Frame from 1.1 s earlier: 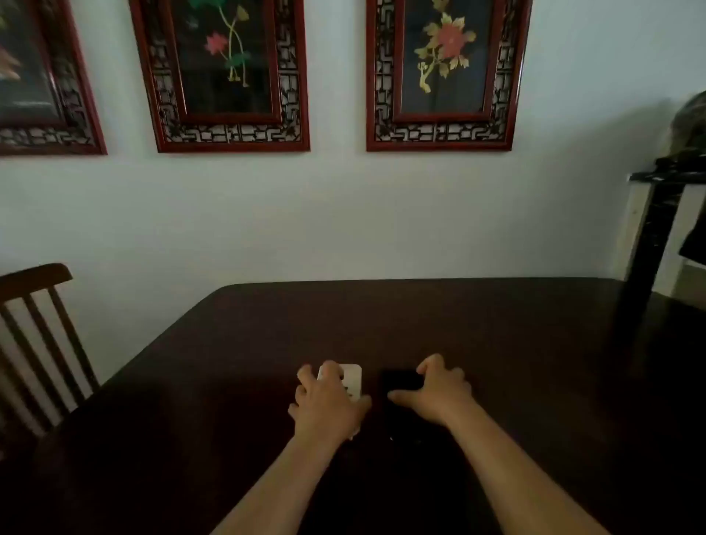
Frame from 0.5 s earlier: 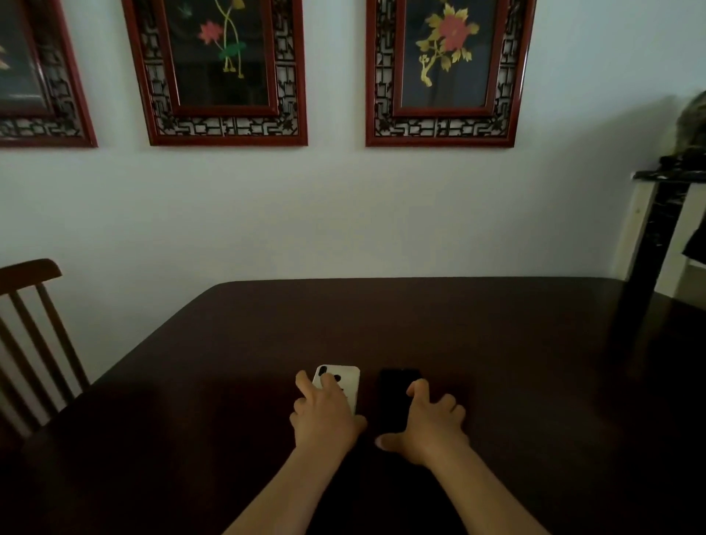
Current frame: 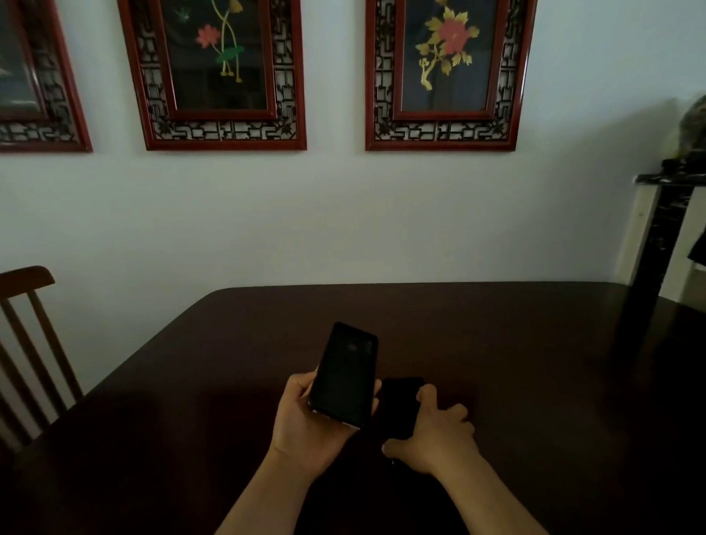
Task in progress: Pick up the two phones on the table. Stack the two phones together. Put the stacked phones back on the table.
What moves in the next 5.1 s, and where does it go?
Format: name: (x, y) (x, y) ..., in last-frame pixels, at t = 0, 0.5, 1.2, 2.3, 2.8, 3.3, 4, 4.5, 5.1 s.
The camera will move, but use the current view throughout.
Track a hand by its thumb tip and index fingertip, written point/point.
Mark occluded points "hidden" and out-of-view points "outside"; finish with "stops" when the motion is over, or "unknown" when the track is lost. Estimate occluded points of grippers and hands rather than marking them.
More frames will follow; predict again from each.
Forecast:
phone with white patterned back: (344, 374) (339, 383) (347, 390) (353, 390) (357, 389) (368, 393) hidden hidden hidden
black phone: (402, 413) (410, 415) (361, 383) (366, 381) (361, 382) (373, 390) (385, 392) (384, 387) (385, 398)
left hand: (331, 373)/(358, 363) (312, 364)/(355, 364) (334, 371)/(377, 382) (359, 379)/(369, 369) (360, 379)/(370, 375) (378, 421)/(381, 398) (384, 434)/(386, 393) (379, 404)/(384, 383) (368, 343)/(371, 339)
right hand: (384, 446)/(416, 398) (421, 420)/(425, 421) (376, 395)/(366, 388) (366, 390)/(384, 358) (381, 407)/(373, 404) (393, 413)/(391, 414) (383, 345)/(383, 345) (386, 343)/(385, 335) (384, 352)/(379, 340)

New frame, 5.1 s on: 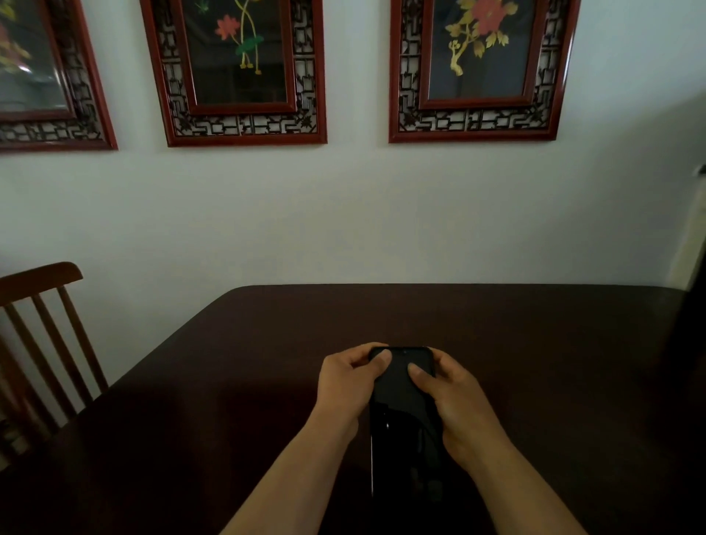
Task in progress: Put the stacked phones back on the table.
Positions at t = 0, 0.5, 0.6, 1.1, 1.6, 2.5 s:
black phone: (406, 419) (404, 423) (407, 421) (403, 423) (403, 432) (404, 439)
left hand: (388, 355)/(391, 351) (380, 371)/(380, 372) (380, 399)/(382, 388) (379, 425)/(371, 406) (381, 420)/(367, 404) (387, 423)/(384, 411)
right hand: (406, 366)/(400, 352) (422, 393)/(408, 383) (426, 396)/(411, 384) (425, 407)/(427, 396) (429, 414)/(431, 399) (416, 423)/(420, 424)

